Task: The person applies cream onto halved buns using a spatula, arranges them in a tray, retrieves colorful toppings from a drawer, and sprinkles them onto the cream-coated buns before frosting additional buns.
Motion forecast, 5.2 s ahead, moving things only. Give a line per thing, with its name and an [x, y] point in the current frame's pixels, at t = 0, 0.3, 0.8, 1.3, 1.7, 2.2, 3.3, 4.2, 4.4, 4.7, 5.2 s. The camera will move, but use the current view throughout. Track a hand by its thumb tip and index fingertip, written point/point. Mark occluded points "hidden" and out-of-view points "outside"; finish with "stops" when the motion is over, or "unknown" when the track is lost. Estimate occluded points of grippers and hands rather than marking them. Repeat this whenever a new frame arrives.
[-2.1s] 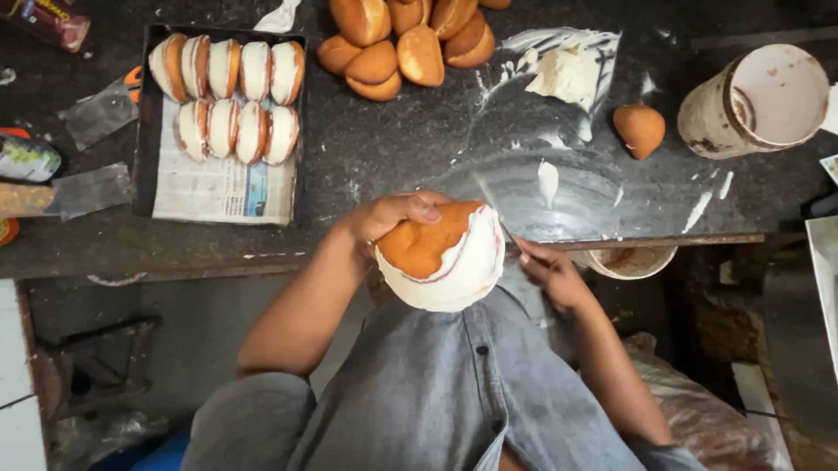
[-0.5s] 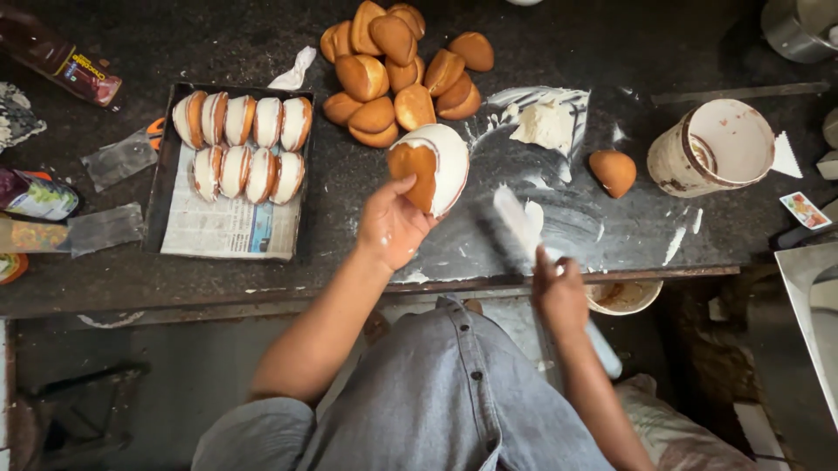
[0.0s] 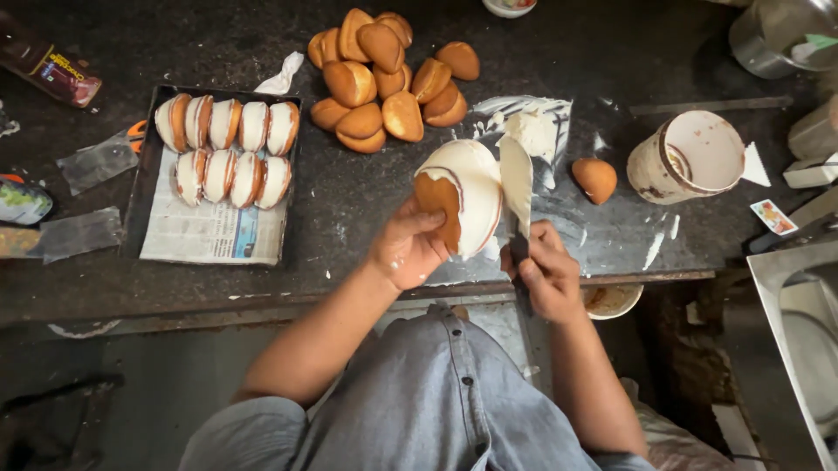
metal spatula with black handle: [519, 216] [481, 288] [470, 272] [486, 250] [475, 301] [458, 276] [453, 276] [404, 256] [403, 255] [405, 258] [401, 251]
halved bun with cream filling: [458, 198] [442, 178] [418, 224] [413, 260] [425, 216] [400, 195] [358, 191] [152, 192] [168, 184] [174, 180] [169, 172]
left hand: [439, 216]/[452, 185] [428, 198]/[436, 175] [387, 216]/[426, 194] [388, 249]/[446, 226] [396, 215]/[425, 174] [376, 180]/[389, 161] [327, 180]/[347, 175] [144, 195]/[163, 184] [159, 190]/[169, 178] [164, 191]/[171, 180] [144, 204]/[167, 193]
right hand: [523, 266]/[508, 250] [504, 307]/[498, 281] [475, 286]/[469, 269] [510, 294]/[487, 276] [510, 321]/[497, 295] [482, 302]/[475, 288] [492, 301]/[475, 275] [422, 283]/[418, 260] [423, 287]/[420, 264] [423, 288]/[422, 265] [418, 281]/[417, 260]

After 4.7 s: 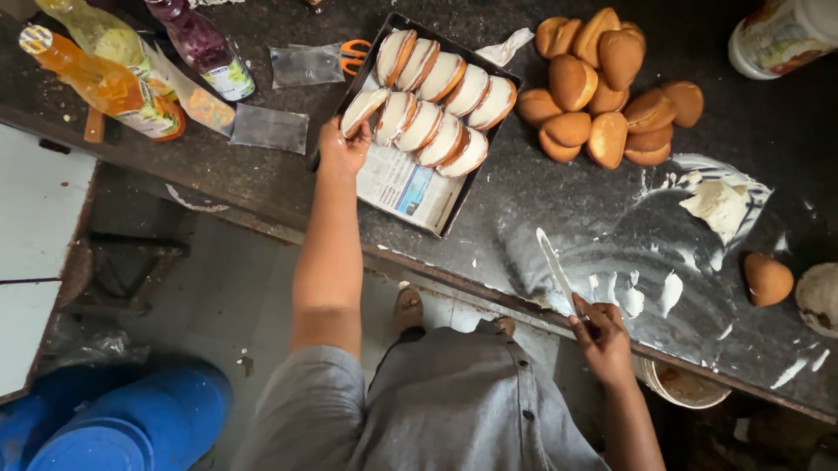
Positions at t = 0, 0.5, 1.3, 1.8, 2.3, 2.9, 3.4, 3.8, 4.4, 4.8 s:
metal spatula with black handle: [563, 283] [562, 274] [591, 312] [654, 325] [728, 285] [672, 280] [711, 279] [604, 284] [695, 314] [651, 333]
halved golden-brown bun: [606, 140] [606, 140] [606, 140] [606, 140] [606, 140] [611, 130] [554, 214] [562, 220] [637, 289] [604, 262]
left hand: [341, 116]/[352, 108] [328, 123]/[344, 119] [635, 460]/[671, 411] outside outside [604, 159]/[616, 143] [533, 216]/[520, 198] [563, 242]/[549, 189] [621, 291]/[626, 253] [593, 252]/[591, 234]
right hand: [572, 320]/[577, 296] [570, 312]/[576, 290] [586, 331]/[590, 300] [643, 359]/[652, 330] [724, 294]/[747, 282] [682, 288]/[673, 265] [707, 321]/[709, 301] [607, 322]/[609, 298] [696, 351]/[701, 331] [676, 368]/[663, 353]

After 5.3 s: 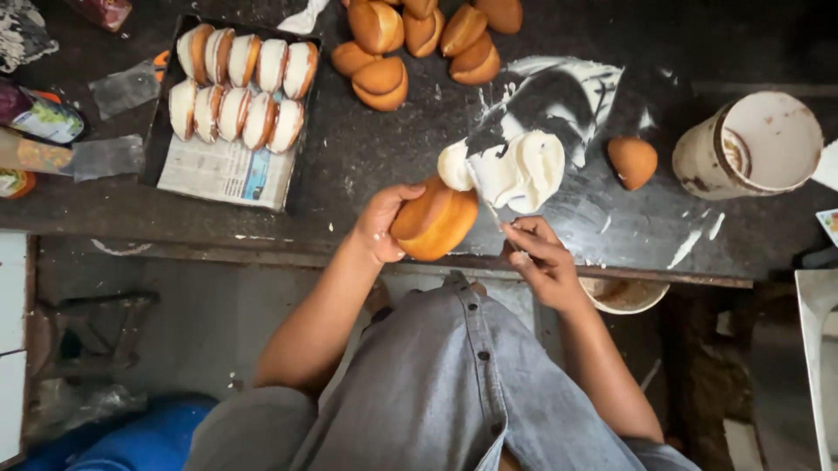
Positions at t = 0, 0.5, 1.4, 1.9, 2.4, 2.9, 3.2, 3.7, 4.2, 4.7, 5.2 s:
metal spatula with black handle: [492, 213] [485, 221] [468, 226] [467, 202] [495, 226] [488, 223] [491, 203] [494, 226] [484, 242] [480, 225] [424, 263]
halved golden-brown bun: [433, 220] [386, 206] [397, 166] [402, 136] [410, 200] [387, 282] [420, 176] [410, 188] [382, 307] [399, 238] [400, 185]
left hand: [419, 186]/[455, 187] [385, 191]/[414, 174] [373, 142]/[388, 134] [375, 142]/[397, 128] [399, 204]/[396, 149] [383, 271]/[435, 242] [391, 170]/[415, 141] [386, 183]/[394, 144] [371, 299]/[427, 290] [385, 202]/[432, 198] [376, 157]/[414, 157]
right hand: [513, 259]/[505, 231] [521, 246]/[510, 222] [500, 260]/[490, 236] [480, 252]/[482, 225] [509, 242]/[508, 234] [506, 258]/[508, 236] [491, 256]/[497, 234] [514, 247]/[513, 237] [502, 258]/[500, 250] [491, 248]/[480, 235] [462, 297]/[446, 268]

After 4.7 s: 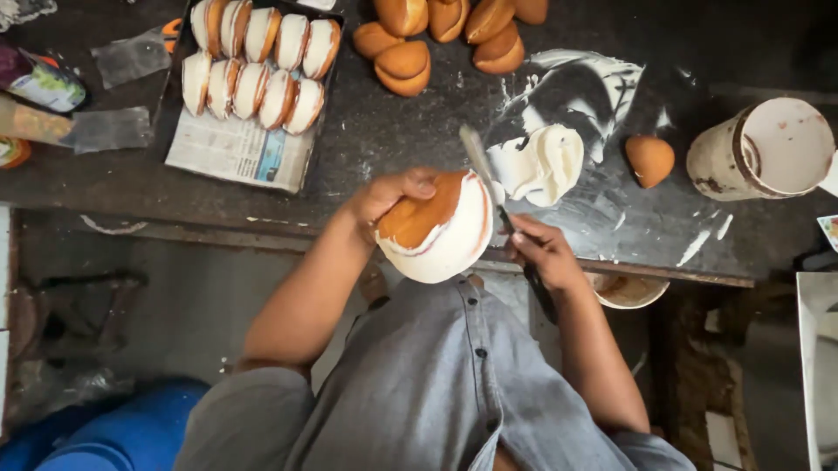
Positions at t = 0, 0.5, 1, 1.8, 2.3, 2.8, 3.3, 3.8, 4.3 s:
metal spatula with black handle: [504, 217] [461, 253] [489, 230] [420, 235] [438, 234] [431, 197] [499, 217] [491, 238] [506, 222]
halved golden-brown bun: [436, 226] [443, 172] [391, 138] [400, 152] [291, 157] [316, 160] [304, 162] [294, 158] [294, 158]
halved golden-brown bun: [402, 68] [402, 68] [402, 68] [402, 68] [402, 68] [402, 68] [402, 68] [411, 69] [424, 85]
left hand: [426, 190]/[470, 188] [421, 142]/[457, 144] [362, 115]/[378, 107] [365, 127]/[389, 129] [261, 147]/[275, 141] [294, 158]/[303, 155] [297, 147]/[301, 127] [405, 66]/[392, 57] [424, 88]/[405, 81]
right hand: [515, 240]/[503, 227] [498, 288]/[483, 259] [502, 255]/[497, 234] [468, 266]/[449, 238] [463, 265]/[458, 244] [448, 238]/[448, 211] [507, 270]/[513, 235] [499, 284]/[507, 246] [521, 255]/[520, 226]

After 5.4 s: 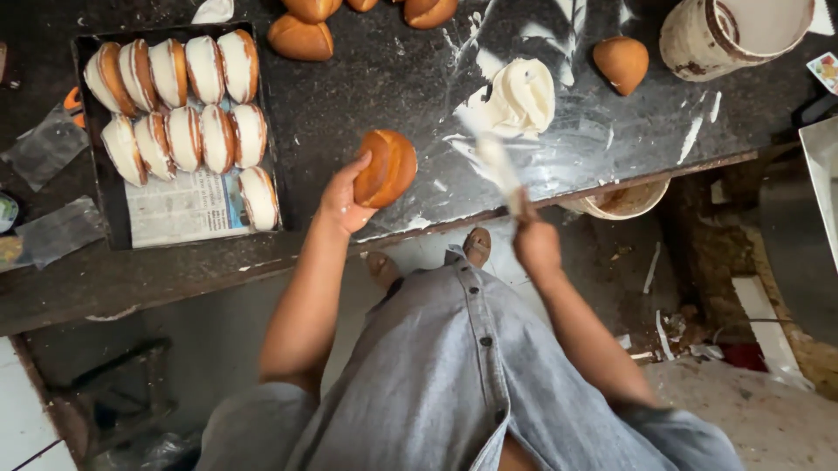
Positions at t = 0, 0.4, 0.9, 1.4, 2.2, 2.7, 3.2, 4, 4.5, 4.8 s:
metal spatula with black handle: [504, 177] [482, 190] [469, 233] [472, 230] [466, 202] [477, 175] [470, 194] [549, 141] [540, 165] [507, 181]
halved golden-brown bun: [385, 169] [400, 209] [398, 271] [375, 268] [372, 240] [383, 199] [388, 167] [394, 153] [394, 137] [385, 126]
left hand: [364, 156]/[383, 149] [377, 196]/[411, 184] [379, 246]/[424, 220] [376, 259]/[416, 234] [369, 218]/[396, 203] [372, 179]/[392, 165] [368, 149]/[383, 140] [366, 152]/[385, 130] [389, 151]/[385, 123] [387, 144]/[382, 117]
right hand: [523, 224]/[525, 189] [497, 211]/[479, 192] [495, 263]/[482, 240] [515, 241]/[493, 223] [510, 218]/[493, 198] [523, 210]/[511, 184] [513, 221]/[505, 193] [561, 178]/[567, 153] [547, 193]/[547, 178] [532, 217]/[518, 203]

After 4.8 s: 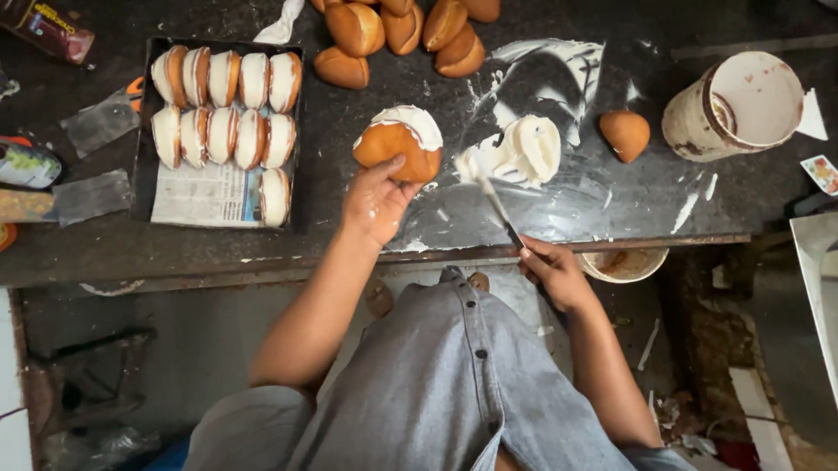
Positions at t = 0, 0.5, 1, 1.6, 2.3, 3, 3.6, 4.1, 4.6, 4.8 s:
metal spatula with black handle: [504, 217] [492, 216] [529, 251] [496, 222] [503, 210] [511, 211] [446, 206] [457, 235] [407, 204] [431, 224]
halved golden-brown bun: [398, 145] [397, 109] [450, 254] [418, 243] [427, 198] [372, 137] [340, 163] [321, 166] [339, 189] [365, 230]
left hand: [397, 160]/[397, 137] [406, 117]/[392, 96] [432, 276]/[483, 217] [408, 208]/[448, 213] [411, 163]/[442, 159] [353, 137]/[369, 120] [349, 191]/[337, 143] [314, 176]/[321, 150] [343, 191]/[348, 163] [360, 241]/[367, 191]
right hand: [523, 253]/[513, 239] [502, 256]/[511, 226] [542, 253]/[547, 243] [515, 257]/[512, 240] [518, 262]/[498, 242] [522, 241]/[522, 217] [465, 221]/[445, 233] [463, 269]/[466, 248] [434, 248]/[432, 222] [460, 255]/[456, 234]

